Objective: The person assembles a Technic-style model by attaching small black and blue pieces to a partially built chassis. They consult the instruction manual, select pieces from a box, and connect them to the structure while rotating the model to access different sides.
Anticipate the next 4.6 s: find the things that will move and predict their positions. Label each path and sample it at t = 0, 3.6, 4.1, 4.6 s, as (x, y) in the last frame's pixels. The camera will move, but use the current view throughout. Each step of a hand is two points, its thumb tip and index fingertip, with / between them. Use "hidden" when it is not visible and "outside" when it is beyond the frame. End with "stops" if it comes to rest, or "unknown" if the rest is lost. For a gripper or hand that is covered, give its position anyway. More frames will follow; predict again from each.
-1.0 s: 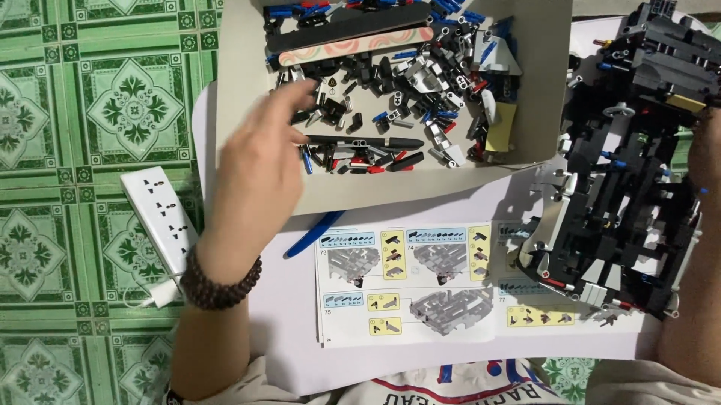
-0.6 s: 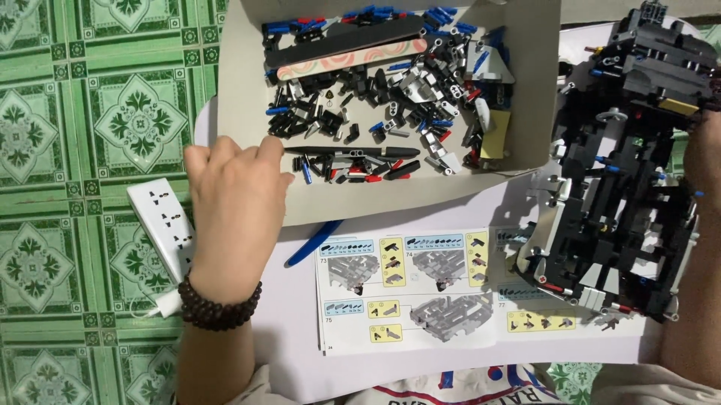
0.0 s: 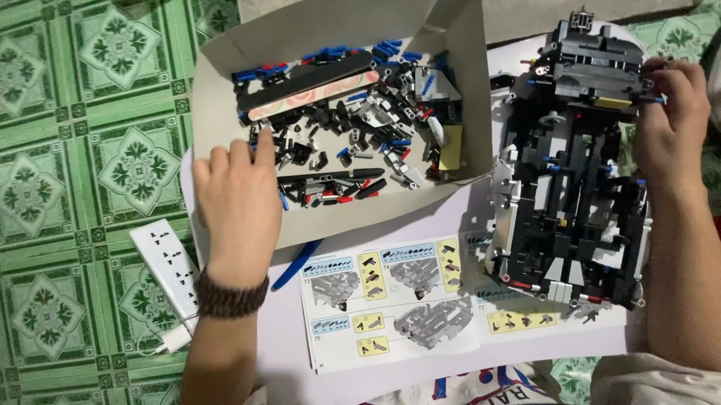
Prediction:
left hand: (259, 170)/(261, 131) (324, 288)/(338, 260) (334, 287)/(339, 255) (326, 290)/(333, 256)

